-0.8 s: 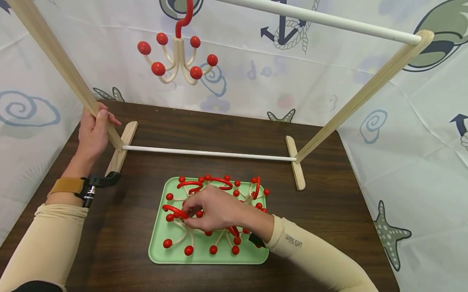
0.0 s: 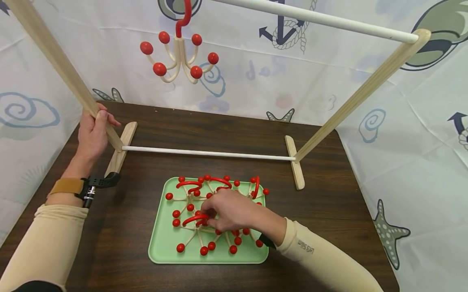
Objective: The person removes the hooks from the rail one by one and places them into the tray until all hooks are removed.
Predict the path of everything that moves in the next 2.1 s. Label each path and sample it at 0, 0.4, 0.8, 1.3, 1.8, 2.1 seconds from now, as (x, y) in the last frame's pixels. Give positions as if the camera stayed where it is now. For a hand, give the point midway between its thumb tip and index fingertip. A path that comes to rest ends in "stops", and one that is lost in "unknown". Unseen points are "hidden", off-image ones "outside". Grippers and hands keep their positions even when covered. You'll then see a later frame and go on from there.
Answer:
right hand: (201, 222) (200, 223) (200, 225) (199, 213) (198, 117) unknown

